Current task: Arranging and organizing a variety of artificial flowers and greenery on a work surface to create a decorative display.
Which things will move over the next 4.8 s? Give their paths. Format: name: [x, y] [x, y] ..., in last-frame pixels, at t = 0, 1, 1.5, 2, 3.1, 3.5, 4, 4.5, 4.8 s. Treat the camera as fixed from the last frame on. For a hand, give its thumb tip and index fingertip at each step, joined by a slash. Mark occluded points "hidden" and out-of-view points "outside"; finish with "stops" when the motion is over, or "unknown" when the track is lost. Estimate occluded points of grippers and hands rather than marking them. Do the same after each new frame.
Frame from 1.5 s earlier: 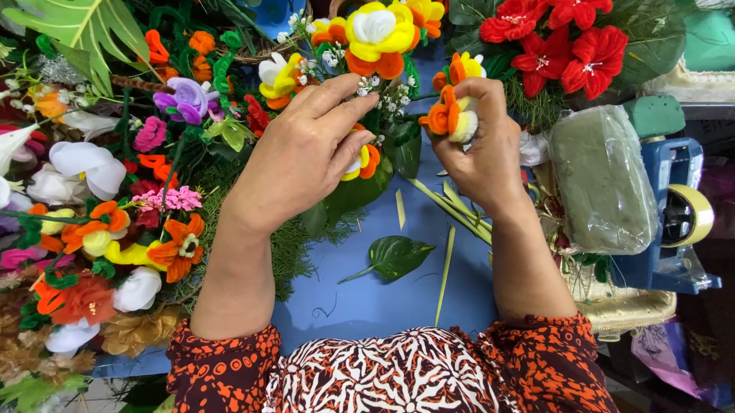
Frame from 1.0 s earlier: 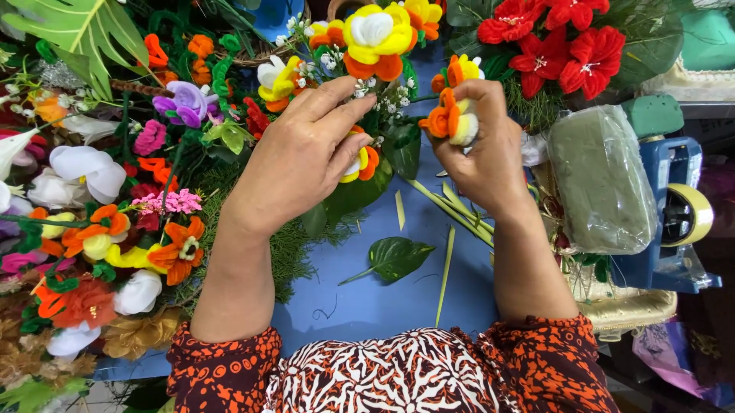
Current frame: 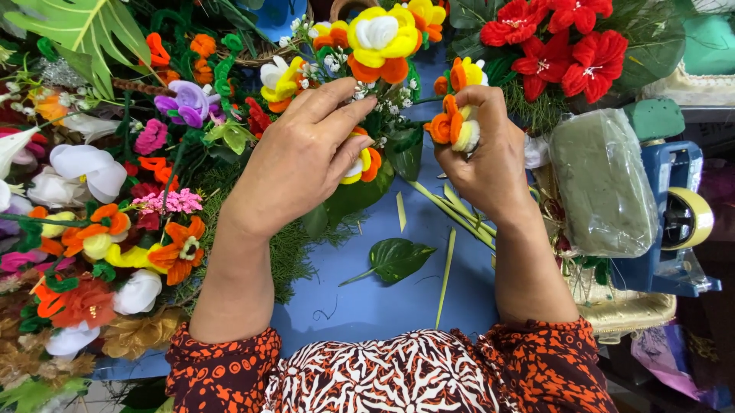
orange, yellow and white pipe-cleaner flower: [455, 126] [451, 128] [447, 123] [436, 126] [431, 126] [433, 132] [438, 129] [437, 127] [431, 136]
left hand: [366, 139]/[370, 96] [367, 139]/[371, 96] [365, 138]/[370, 95] [366, 138]/[370, 96] [364, 140]/[371, 99] [368, 141]/[372, 100] [368, 146]/[375, 104] [380, 163]/[390, 116] [382, 162]/[388, 112]
right hand: [447, 148]/[459, 105] [444, 148]/[455, 109] [436, 139]/[452, 107] [435, 149]/[441, 111] [423, 141]/[435, 112] [422, 138]/[436, 120] [429, 142]/[443, 117] [425, 140]/[440, 115] [409, 138]/[429, 115]

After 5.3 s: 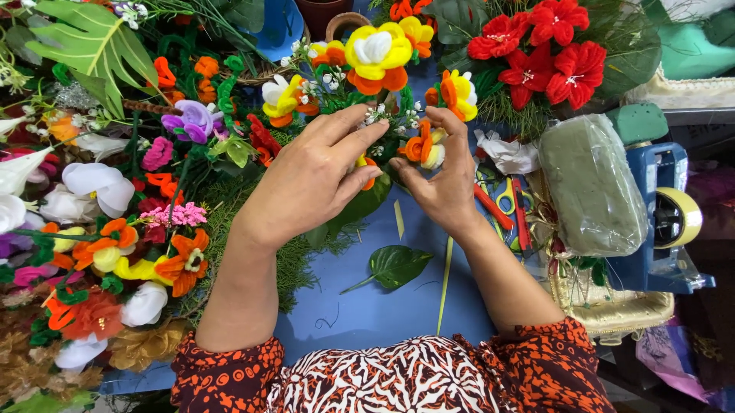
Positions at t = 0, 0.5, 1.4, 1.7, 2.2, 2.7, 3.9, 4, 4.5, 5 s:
orange, yellow and white pipe-cleaner flower: [424, 147] [416, 154] [426, 160] [418, 161] [442, 150] [445, 150] [428, 134] [429, 134] [421, 133] [439, 132]
left hand: [376, 169]/[383, 122] [379, 175]/[394, 124] [369, 164]/[372, 127] [397, 157]/[408, 123] [364, 148]/[372, 111] [363, 148]/[370, 109] [358, 148]/[366, 110] [360, 148]/[367, 109] [358, 149]/[366, 108] [352, 150]/[358, 111]
right hand: [395, 157]/[429, 114] [391, 163]/[420, 116] [416, 163]/[419, 137] [412, 167]/[407, 133] [430, 148]/[436, 131] [430, 151]/[436, 132] [424, 151]/[417, 117] [426, 150]/[420, 117] [422, 150]/[414, 116] [438, 148]/[428, 114]

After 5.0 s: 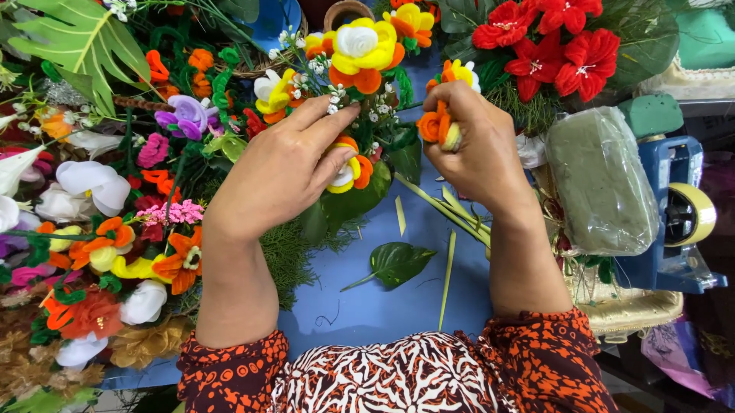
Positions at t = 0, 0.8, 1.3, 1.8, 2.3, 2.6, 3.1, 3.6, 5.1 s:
orange, yellow and white pipe-cleaner flower: [440, 128] [426, 138] [418, 136] [412, 134] [407, 131] [407, 130] [397, 141] [395, 139] [408, 133]
right hand: [439, 145]/[428, 110] [427, 157]/[416, 119] [419, 157]/[409, 114] [415, 152]/[405, 115] [412, 152]/[400, 112] [410, 151]/[401, 111] [409, 158]/[394, 121] [400, 162]/[388, 118] [411, 151]/[402, 115]

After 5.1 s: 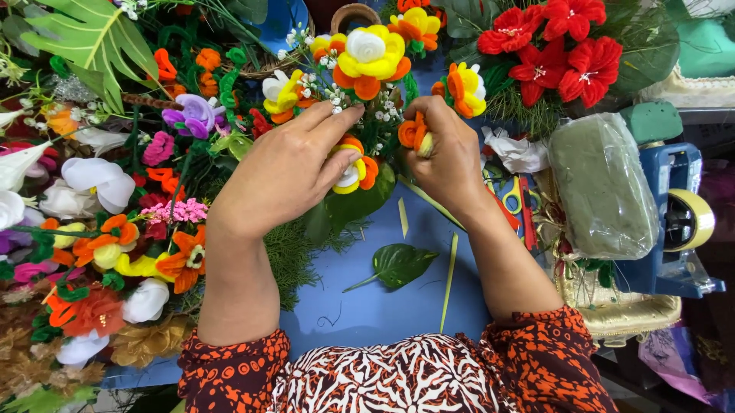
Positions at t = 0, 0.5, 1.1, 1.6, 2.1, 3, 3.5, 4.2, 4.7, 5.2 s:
yellow and orange flower arrangement with leaves: [363, 108] [366, 107] [372, 106] [375, 107] [378, 109] [373, 111] stops
left hand: [354, 151]/[360, 109] [357, 152]/[363, 108] [360, 169]/[373, 121] [364, 166]/[378, 116] [392, 168]/[398, 123] [393, 137]/[366, 85] [384, 140]/[372, 93] [377, 140]/[369, 90] [274, 215]/[242, 100] unknown
right hand: [417, 153]/[410, 118] [407, 153]/[400, 118] [386, 156]/[408, 98] [409, 159]/[420, 99] [409, 142]/[413, 122] [402, 147]/[405, 98] [428, 136]/[430, 99] [412, 142]/[414, 99] [367, 217]/[355, 187] [244, 272]/[225, 293]

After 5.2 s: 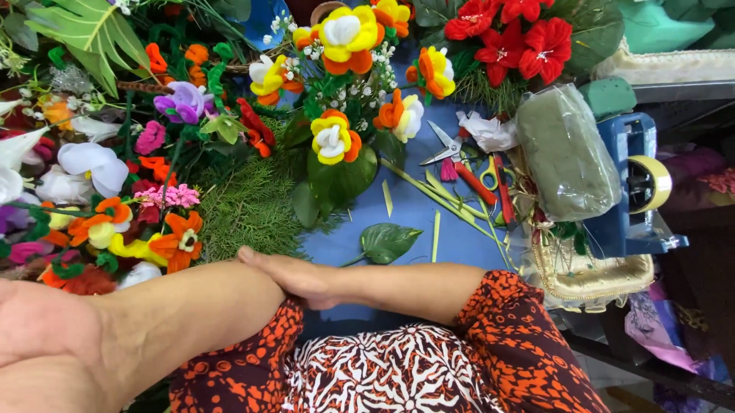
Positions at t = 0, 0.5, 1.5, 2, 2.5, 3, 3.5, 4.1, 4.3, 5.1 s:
orange, yellow and white pipe-cleaner flower: [400, 117] [400, 117] [400, 117] [400, 117] [400, 117] [400, 117] [400, 117] [400, 133] [401, 134] [397, 141]
right hand: [234, 253]/[216, 280] [309, 319]/[289, 302] [222, 383]/[205, 332] outside outside [314, 370]/[299, 371] [427, 150]/[422, 142] [432, 133]/[396, 128] [433, 133]/[392, 128] [388, 156]/[400, 118]

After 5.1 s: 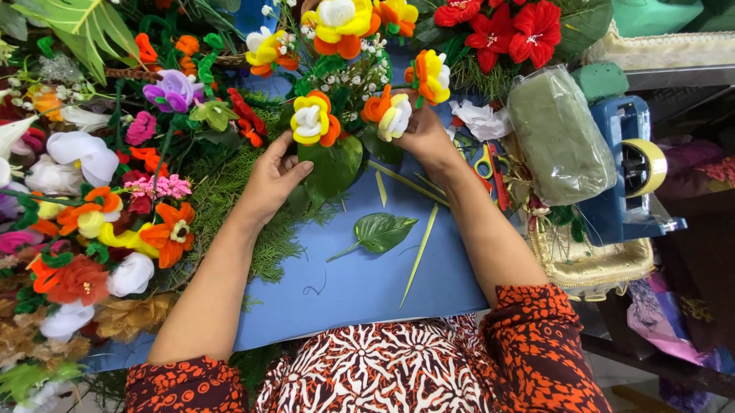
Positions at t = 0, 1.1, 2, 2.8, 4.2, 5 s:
orange, yellow and white pipe-cleaner flower: [387, 114] [387, 106] [385, 113] [393, 113] [400, 105] [398, 104]
left hand: [308, 165]/[295, 130] [314, 169]/[305, 135] [315, 173]/[306, 135] [316, 176]/[301, 136] [329, 168]/[323, 173] [346, 167]/[342, 151]
right hand: [380, 132]/[391, 95] [390, 105]/[383, 86] [387, 119]/[382, 94] [404, 112]/[393, 93] [395, 97]/[385, 90] [396, 159]/[394, 144]

